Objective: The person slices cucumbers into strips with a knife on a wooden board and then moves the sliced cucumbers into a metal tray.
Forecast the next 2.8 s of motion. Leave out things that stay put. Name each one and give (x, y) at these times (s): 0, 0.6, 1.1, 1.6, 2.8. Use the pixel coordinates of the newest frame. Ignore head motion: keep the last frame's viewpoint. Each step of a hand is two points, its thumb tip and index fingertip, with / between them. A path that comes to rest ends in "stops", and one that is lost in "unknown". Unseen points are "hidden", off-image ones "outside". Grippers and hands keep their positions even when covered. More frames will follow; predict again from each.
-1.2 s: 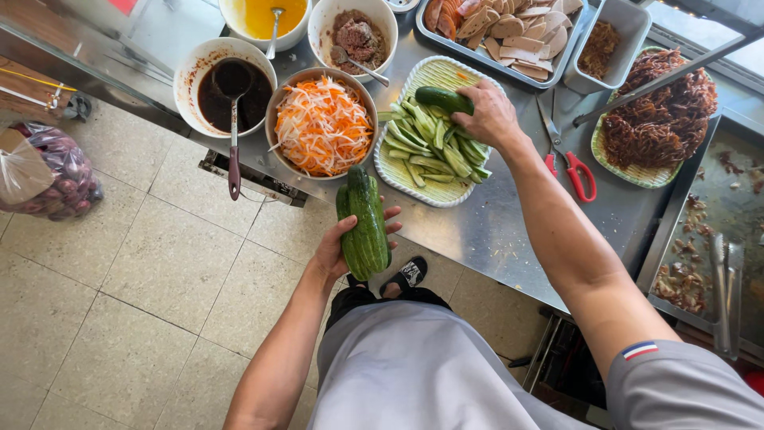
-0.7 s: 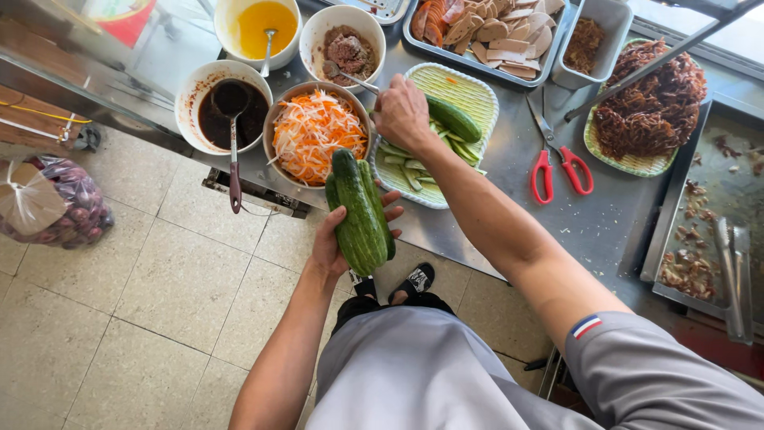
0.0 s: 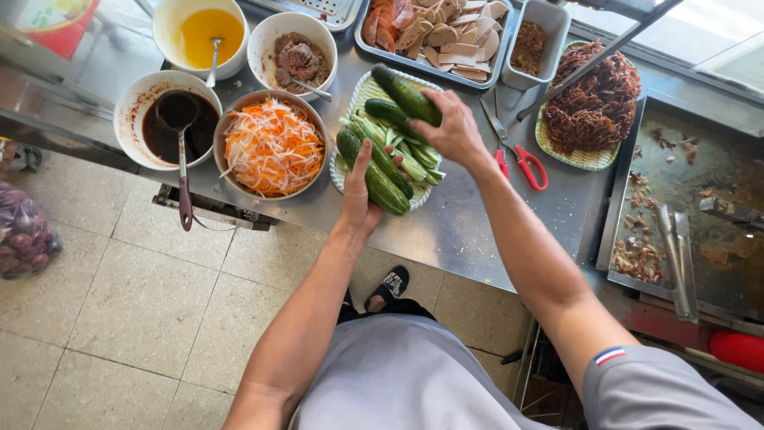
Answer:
whole green cucumber: (383, 160) (386, 141) (421, 68) (415, 79) hidden
whole green cucumber: (372, 174) (378, 162) (379, 171) (391, 153) hidden
left hand: (366, 147)/(384, 145) (371, 136)/(383, 119) (381, 154)/(376, 128) (372, 127)/(375, 115) (638, 400)/(669, 380)
right hand: (414, 126)/(424, 93) (414, 117)/(413, 99) (432, 84)/(432, 55) (426, 101)/(423, 86) outside

